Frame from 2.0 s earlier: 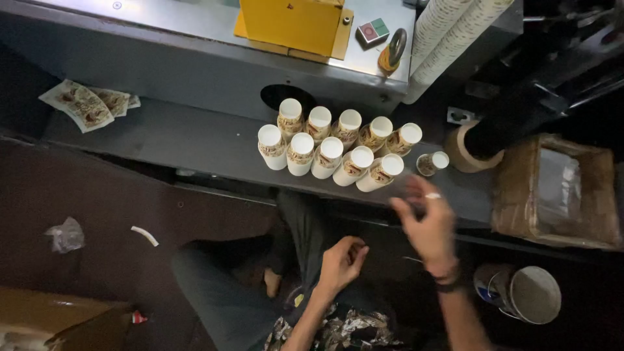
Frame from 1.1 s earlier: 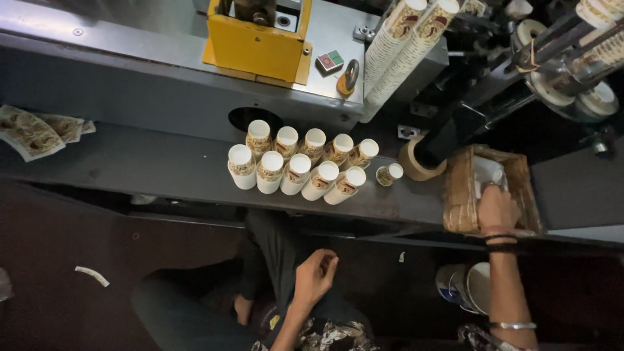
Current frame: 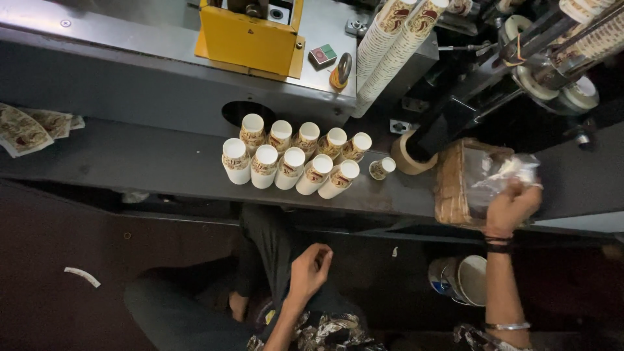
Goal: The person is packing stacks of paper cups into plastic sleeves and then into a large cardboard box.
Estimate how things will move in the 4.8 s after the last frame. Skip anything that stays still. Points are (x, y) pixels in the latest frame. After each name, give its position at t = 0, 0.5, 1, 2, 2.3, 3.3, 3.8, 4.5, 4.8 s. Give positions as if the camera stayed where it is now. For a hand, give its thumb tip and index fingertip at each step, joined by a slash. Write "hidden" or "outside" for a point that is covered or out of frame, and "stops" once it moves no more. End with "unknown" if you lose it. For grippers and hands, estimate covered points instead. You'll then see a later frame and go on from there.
bundle of clear plastic sleeves: (505, 175) (548, 182) (276, 261) (254, 255) (242, 271) (239, 278) (238, 284) (234, 308) (230, 297)
left hand: (330, 254)/(329, 249) (330, 254)/(328, 250) (291, 279)/(272, 248) (264, 280)/(244, 267) (254, 289)/(232, 283) (253, 308)/(229, 299) (253, 281)/(241, 277) (221, 281)/(220, 264) (232, 291)/(229, 272)
right hand: (513, 178)/(511, 181) (562, 183)/(553, 187) (301, 253)/(291, 246) (285, 272)/(271, 279) (281, 279)/(267, 284) (282, 260)/(273, 275) (280, 272)/(263, 274) (261, 322)/(257, 326) (264, 320)/(260, 328)

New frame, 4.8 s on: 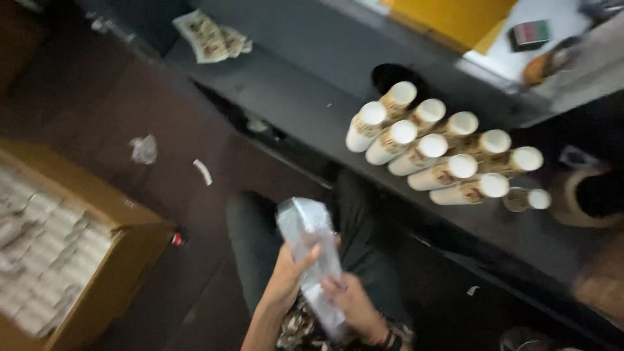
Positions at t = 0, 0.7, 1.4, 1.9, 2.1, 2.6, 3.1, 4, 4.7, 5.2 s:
bundle of clear plastic sleeves: (314, 253) (332, 277) (344, 282) (360, 274) (350, 273) (325, 252) (341, 260) (404, 229) (323, 278) (162, 332)
short stack of paper cups: (471, 190) (471, 190) (471, 190) (471, 190) (471, 190) (471, 190) (471, 190) (456, 218) (338, 292) (100, 277)
clear plastic sleeve: hidden hidden hidden hidden (380, 247) (345, 289) (363, 292) (481, 213) (337, 278) (98, 279)
left hand: (311, 246)/(313, 227) (349, 270)/(353, 266) (341, 302)/(347, 280) (362, 286)/(363, 290) (367, 301)/(360, 275) (358, 249)/(359, 245) (354, 281)/(350, 267) (424, 216)/(423, 219) (337, 284)/(340, 270) (129, 307)/(140, 285)
right hand: (324, 285)/(316, 288) (343, 258)/(347, 224) (369, 249)/(364, 247) (379, 248)/(378, 244) (399, 238)/(399, 233) (371, 255)/(365, 233) (376, 281)/(378, 294) (467, 224)/(469, 212) (369, 233)/(354, 239) (396, 225)/(376, 223)

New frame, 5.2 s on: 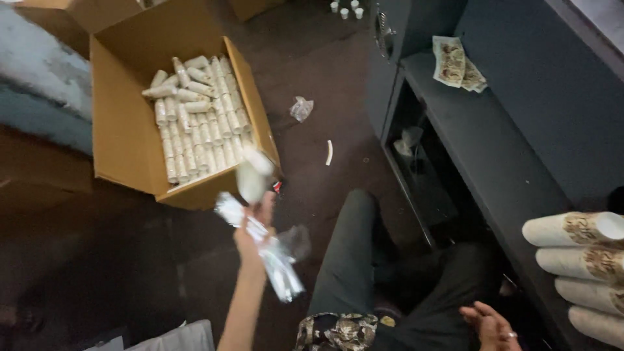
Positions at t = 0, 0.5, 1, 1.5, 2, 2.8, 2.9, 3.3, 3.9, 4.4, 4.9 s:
bundle of clear plastic sleeves: (261, 244) (405, 296) (417, 298) (402, 289) (397, 289) (554, 300) (510, 302) (454, 295) (393, 282) (279, 238) (414, 286)
short stack of paper cups: (599, 326) (599, 326) (599, 326) (599, 326) (599, 326) (599, 326) (572, 329) (404, 329) (386, 338) (183, 88) hidden
clear plastic sleeve: hidden hidden (432, 324) (370, 277) (385, 289) (544, 305) (555, 300) (405, 329) (386, 338) (183, 88) hidden
left hand: (256, 210)/(270, 200) (405, 312)/(422, 265) (430, 314)/(424, 320) (421, 306)/(425, 306) (414, 331)/(416, 325) (606, 321)/(589, 305) (539, 308)/(530, 309) (468, 330)/(458, 332) (403, 327)/(410, 316) (295, 219)/(296, 205) (416, 327)/(426, 308)
right hand: (496, 323)/(474, 305) (424, 309)/(426, 304) (448, 311)/(444, 313) (442, 311)/(438, 288) (442, 330)/(430, 339) outside (608, 342)/outside outside/(447, 343) (412, 308)/(406, 301) (460, 300)/(441, 295) (422, 305)/(428, 308)

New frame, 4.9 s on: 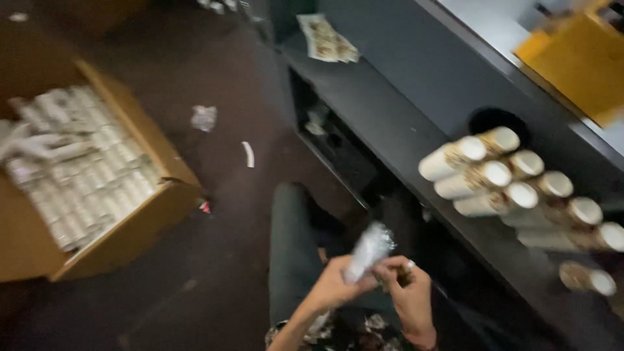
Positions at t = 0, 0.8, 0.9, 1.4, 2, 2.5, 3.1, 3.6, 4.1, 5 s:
bundle of clear plastic sleeves: (367, 255) (354, 266) (358, 260) (345, 265) (363, 272) (385, 312) (529, 255) (420, 261) (349, 274) (304, 251)
short stack of paper cups: (575, 239) (575, 239) (575, 239) (575, 239) (575, 239) (575, 239) (575, 239) (438, 304) (339, 318) hidden
clear plastic sleeve: hidden (375, 281) (392, 319) (337, 273) (351, 278) (349, 300) (554, 274) (439, 304) (345, 310) hidden
left hand: (378, 292)/(382, 271) (367, 271)/(371, 275) (367, 271)/(374, 272) (362, 275)/(364, 279) (389, 284)/(381, 285) (392, 325)/(387, 326) (581, 267)/(568, 260) (441, 271)/(438, 272) (360, 298)/(359, 285) (308, 256)/(310, 240)
right hand: (379, 270)/(385, 269) (389, 276)/(385, 278) (407, 292)/(398, 306) (409, 271)/(396, 273) (435, 296)/(423, 307) (386, 336)/(386, 345) outside (491, 281)/(492, 281) (380, 280)/(365, 293) (367, 273)/(362, 262)

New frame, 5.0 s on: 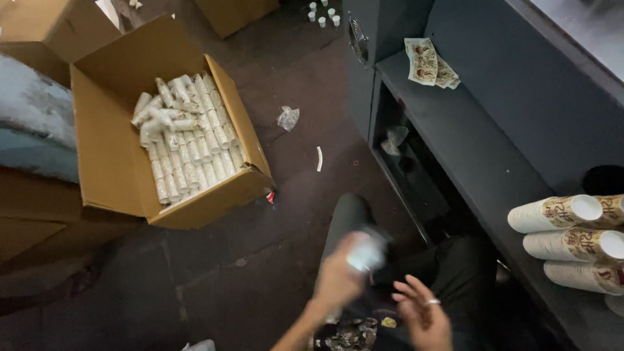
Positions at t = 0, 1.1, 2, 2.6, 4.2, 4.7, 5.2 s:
bundle of clear plastic sleeves: (361, 257) (421, 291) (400, 283) (489, 262) hidden hidden (334, 230)
clear plastic sleeve: hidden (430, 314) (412, 335) (518, 312) hidden hidden hidden
left hand: (364, 263)/(369, 247) (426, 301)/(426, 304) (419, 315)/(418, 314) (524, 302)/(522, 297) unknown
right hand: (420, 297)/(414, 285) (441, 310)/(439, 313) (465, 330)/(448, 342) (581, 316)/(572, 313) outside unknown

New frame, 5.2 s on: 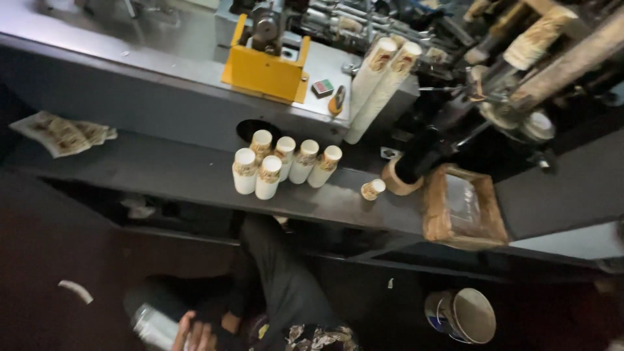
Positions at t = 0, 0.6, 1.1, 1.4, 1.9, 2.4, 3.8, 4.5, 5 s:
bundle of clear plastic sleeves: (156, 328) (137, 303) (266, 289) (293, 293) (295, 298) (294, 294) stops
long stack of paper cups: (383, 201) (225, 314) (333, 251) (398, 203) (414, 172) (347, 177) (353, 163) (314, 185) (327, 176)
left hand: (198, 315)/(208, 307) (165, 289)/(168, 268) (273, 284)/(292, 288) (305, 281)/(316, 281) (308, 287)/(314, 289) stops

